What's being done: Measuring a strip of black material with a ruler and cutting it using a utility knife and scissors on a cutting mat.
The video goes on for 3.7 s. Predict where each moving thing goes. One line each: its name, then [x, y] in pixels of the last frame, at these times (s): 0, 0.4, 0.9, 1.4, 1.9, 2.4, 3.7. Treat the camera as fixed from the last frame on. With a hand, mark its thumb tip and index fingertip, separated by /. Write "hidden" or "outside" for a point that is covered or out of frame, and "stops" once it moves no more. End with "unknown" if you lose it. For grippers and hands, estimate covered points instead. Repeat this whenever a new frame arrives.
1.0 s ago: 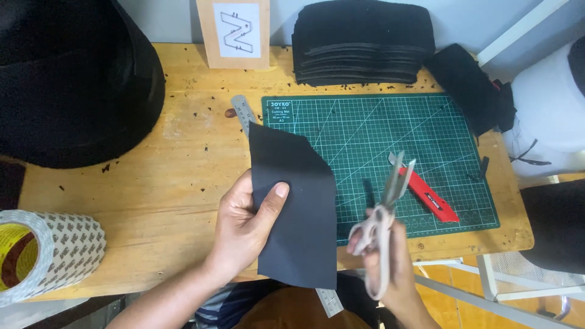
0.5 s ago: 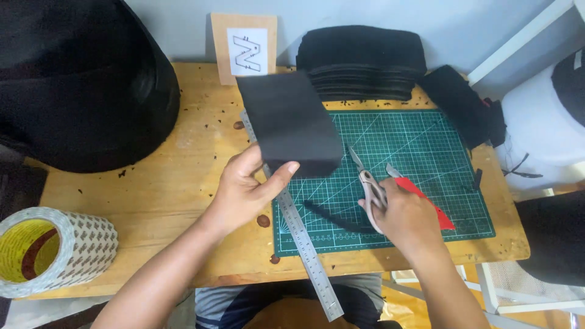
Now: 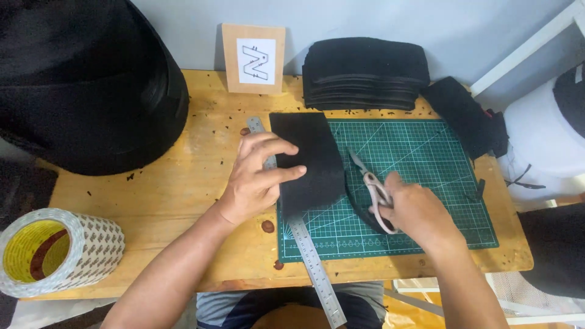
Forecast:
black material panel: [309, 164] [321, 203] [301, 161] [278, 145] [282, 167] [268, 163] [270, 168]
narrow black offcut strip: [360, 210] [378, 189] [378, 189] [378, 189] [378, 189] [378, 189] [390, 197]
left hand: [288, 163]/[303, 173] [297, 177]/[307, 186] [262, 141]/[273, 132] [254, 132]/[251, 117] [264, 135]/[256, 109] [251, 125]/[252, 116] [258, 134]/[258, 122]
right hand: [376, 215]/[387, 201] [345, 177]/[332, 147] [325, 167]/[353, 110] [306, 186]/[310, 154] [308, 186]/[303, 181] [303, 200]/[302, 185] [386, 207]/[393, 186]

